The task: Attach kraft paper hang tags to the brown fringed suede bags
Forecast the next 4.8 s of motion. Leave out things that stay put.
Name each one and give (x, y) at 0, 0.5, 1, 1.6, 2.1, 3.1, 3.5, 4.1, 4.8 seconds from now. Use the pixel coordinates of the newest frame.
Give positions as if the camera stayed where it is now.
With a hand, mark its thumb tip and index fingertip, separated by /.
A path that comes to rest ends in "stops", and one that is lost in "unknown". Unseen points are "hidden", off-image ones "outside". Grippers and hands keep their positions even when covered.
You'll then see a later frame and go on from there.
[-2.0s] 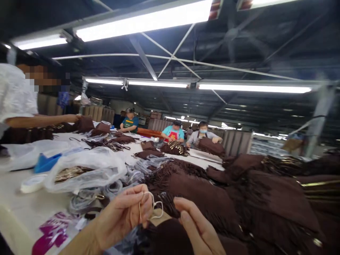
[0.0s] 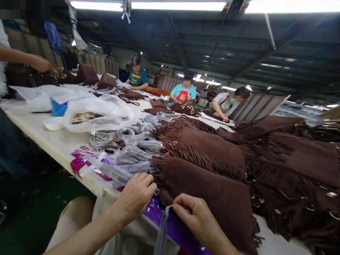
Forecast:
kraft paper hang tag with string: hidden hidden hidden (199, 214) hidden hidden hidden (174, 215) (167, 177)
brown fringed suede bag: (205, 195) (208, 195) (206, 195) (204, 191) (206, 191) (212, 192) stops
left hand: (152, 190)/(153, 193) (150, 189)/(151, 194) (149, 191)/(151, 196) (150, 193)/(153, 199) (152, 191)/(155, 193) (162, 185)/(162, 194) (162, 185)/(161, 196) (162, 180)/(159, 187) (160, 179)/(159, 186)
right hand: (174, 204)/(174, 215) (165, 190)/(164, 195) (160, 192)/(160, 196) (162, 197)/(161, 208) (165, 201)/(160, 201) (162, 181)/(160, 183) (163, 180)/(164, 181) (170, 235)/(160, 201) (162, 178)/(157, 180)

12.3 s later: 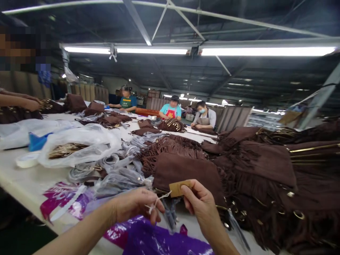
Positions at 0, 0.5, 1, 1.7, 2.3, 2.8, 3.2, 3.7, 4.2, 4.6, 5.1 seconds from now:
kraft paper hang tag with string: (180, 188) (192, 201) (191, 209) (202, 222) (216, 241) (186, 233) (162, 228) (165, 218) (174, 217) (169, 208) (165, 199)
left hand: (160, 198)/(163, 213) (169, 207)/(161, 207) (170, 211)/(164, 209) (167, 232)/(165, 211) (166, 227)/(163, 217) (154, 206)/(157, 208) (149, 179)/(150, 183) (146, 177)/(156, 175) (144, 179)/(144, 185) (143, 178)/(145, 182) (144, 175)/(148, 177)
right hand: (182, 186)/(180, 192) (194, 197)/(193, 204) (193, 205)/(192, 211) (204, 216)/(205, 226) (219, 237)/(217, 235) unknown

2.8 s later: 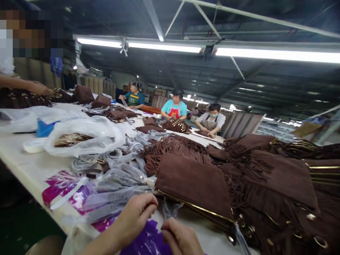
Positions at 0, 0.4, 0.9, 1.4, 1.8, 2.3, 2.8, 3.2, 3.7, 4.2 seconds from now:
kraft paper hang tag with string: (188, 242) (163, 232) (167, 222) (176, 223) (172, 213) (167, 202) (165, 202) (161, 204) (168, 201) (168, 200)
left hand: (156, 208)/(159, 210) (151, 178)/(152, 183) (149, 176)/(160, 175) (146, 178)/(146, 184) (146, 177)/(148, 182) (147, 174)/(152, 177) (151, 169)/(150, 172) (150, 178)/(152, 184) (152, 168)/(148, 174) (154, 170)/(155, 174)

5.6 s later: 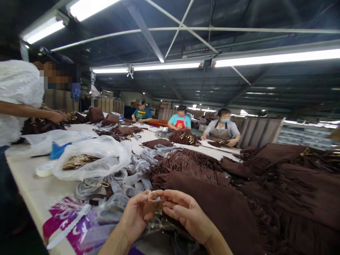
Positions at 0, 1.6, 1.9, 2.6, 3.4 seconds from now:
left hand: (151, 199)/(150, 197) (82, 238)/(91, 231) (69, 203)/(75, 204) (82, 214)/(91, 208) (87, 221)/(95, 209)
right hand: (171, 205)/(163, 196) (163, 209)/(162, 211) unknown

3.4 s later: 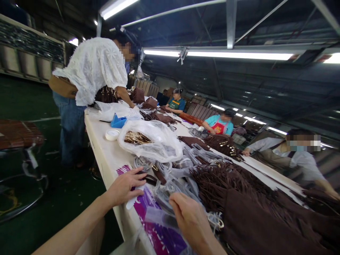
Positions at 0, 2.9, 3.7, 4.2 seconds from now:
kraft paper hang tag with string: hidden outside outside (209, 253)
brown fringed suede bag: (260, 227) outside outside (287, 252)
left hand: (143, 193)/(148, 185) (249, 222)/(247, 228) (228, 198)/(233, 199) (225, 198)/(229, 198)
right hand: (171, 202)/(167, 208) outside (266, 244)/(261, 248) (256, 239)/(250, 243)

